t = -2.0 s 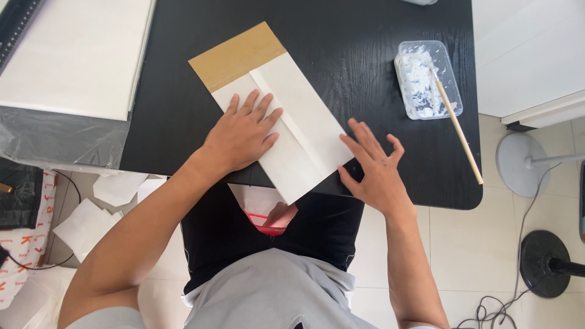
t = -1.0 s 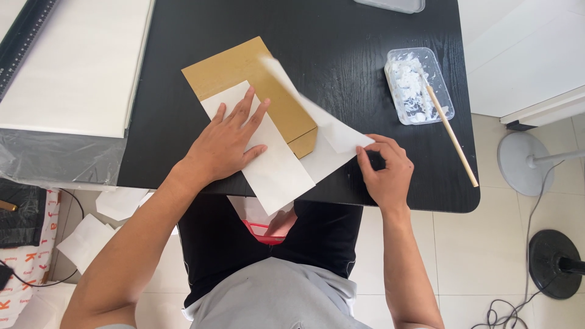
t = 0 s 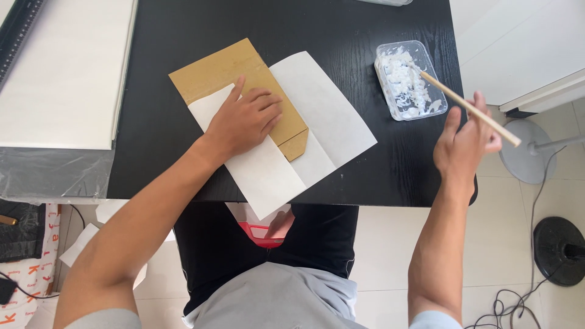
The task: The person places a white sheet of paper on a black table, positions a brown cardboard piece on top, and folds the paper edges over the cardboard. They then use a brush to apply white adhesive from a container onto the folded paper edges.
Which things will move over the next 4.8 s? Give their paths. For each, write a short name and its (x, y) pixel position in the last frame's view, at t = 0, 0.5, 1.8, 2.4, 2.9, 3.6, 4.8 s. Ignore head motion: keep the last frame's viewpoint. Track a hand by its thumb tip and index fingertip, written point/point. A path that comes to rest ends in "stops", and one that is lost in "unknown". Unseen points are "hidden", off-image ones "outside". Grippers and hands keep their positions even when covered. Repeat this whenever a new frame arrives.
white paper sheet: (282, 136) (277, 135) (262, 131) stops
wooden glue brush: (464, 104) (473, 16) (484, 38) (480, 40) (483, 43) (466, 46) (360, 54)
left hand: (278, 116)/(276, 112) (295, 101)/(283, 101) (279, 96)/(268, 96) (279, 96)/(269, 97) (278, 96)/(269, 96) (279, 89)/(267, 93) (281, 93)/(284, 82)
right hand: (459, 110)/(473, 94) (457, 27)/(453, 30) (463, 44)/(455, 45) (454, 50)/(442, 50) (465, 46)/(454, 49) (473, 47)/(459, 47) (339, 47)/(340, 50)

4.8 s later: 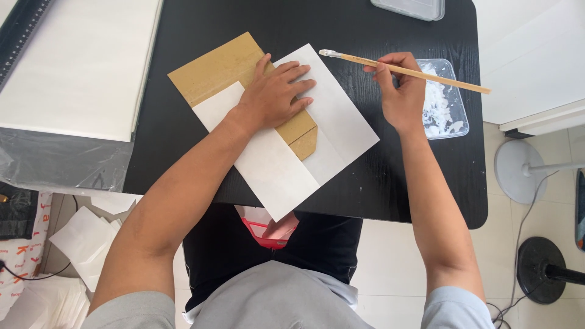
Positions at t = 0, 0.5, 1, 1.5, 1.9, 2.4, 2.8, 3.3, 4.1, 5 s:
wooden glue brush: (404, 71) (388, 66) (386, 73) (394, 85) (403, 100) (417, 119) (433, 134) (446, 148) (456, 167) (498, 130)
right hand: (380, 60)/(379, 63) (363, 56)/(363, 60) (362, 63)/(363, 65) (370, 75)/(369, 76) (379, 90)/(379, 90) (391, 110)/(390, 108) (403, 125)/(400, 120) (418, 138)/(412, 134) (426, 154)/(423, 150) (474, 112)/(467, 110)

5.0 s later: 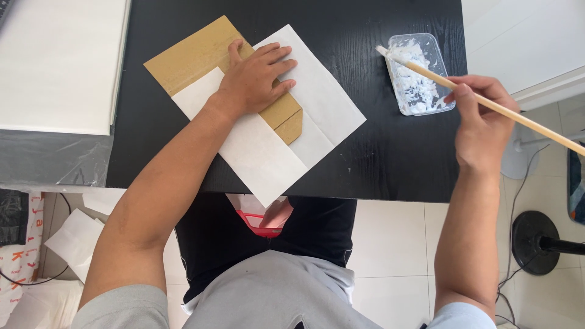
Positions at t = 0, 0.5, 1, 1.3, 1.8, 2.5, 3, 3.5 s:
wooden glue brush: (480, 100) (374, 57) (360, 62) (363, 59) (362, 69) (384, 95) (408, 112) (483, 90)
right hand: (455, 83)/(449, 82) (348, 45)/(346, 48) (335, 51)/(334, 50) (335, 48)/(335, 47) (337, 60)/(338, 59) (360, 87)/(359, 82) (380, 104)/(375, 100) (442, 77)/(442, 71)

